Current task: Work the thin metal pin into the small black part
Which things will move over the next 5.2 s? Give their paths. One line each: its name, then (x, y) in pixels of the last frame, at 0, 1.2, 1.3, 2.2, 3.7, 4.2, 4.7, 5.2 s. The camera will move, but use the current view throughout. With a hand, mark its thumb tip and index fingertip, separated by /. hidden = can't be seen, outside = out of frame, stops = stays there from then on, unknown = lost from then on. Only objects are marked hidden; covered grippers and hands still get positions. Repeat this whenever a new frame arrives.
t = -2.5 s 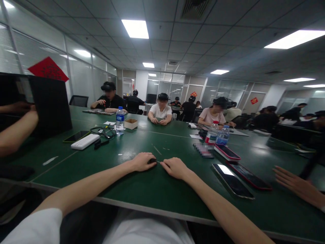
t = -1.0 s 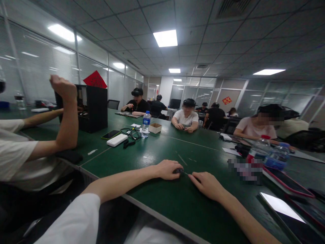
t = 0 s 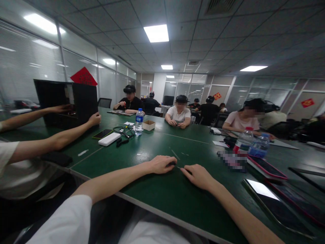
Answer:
left hand: (173, 167)/(177, 163) (172, 168)/(173, 164) (172, 167)/(172, 162) (177, 170)/(172, 164) (175, 170)/(175, 166) stops

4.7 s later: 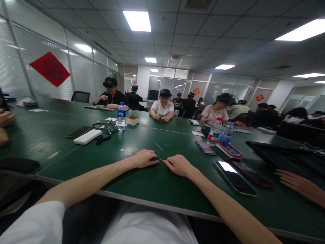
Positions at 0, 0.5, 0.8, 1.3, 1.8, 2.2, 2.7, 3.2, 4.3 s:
thin metal pin: (161, 160) (166, 157) (161, 159) (162, 159) (153, 160) (166, 154) (162, 157) (161, 158) (154, 161)
right hand: (164, 161)/(169, 166) (168, 158)/(173, 163) (164, 161)/(168, 165) (163, 160)/(168, 165) (157, 162)/(160, 167) (168, 156)/(171, 161) (165, 159)/(169, 164) (164, 159)/(168, 164) (156, 164)/(158, 167)

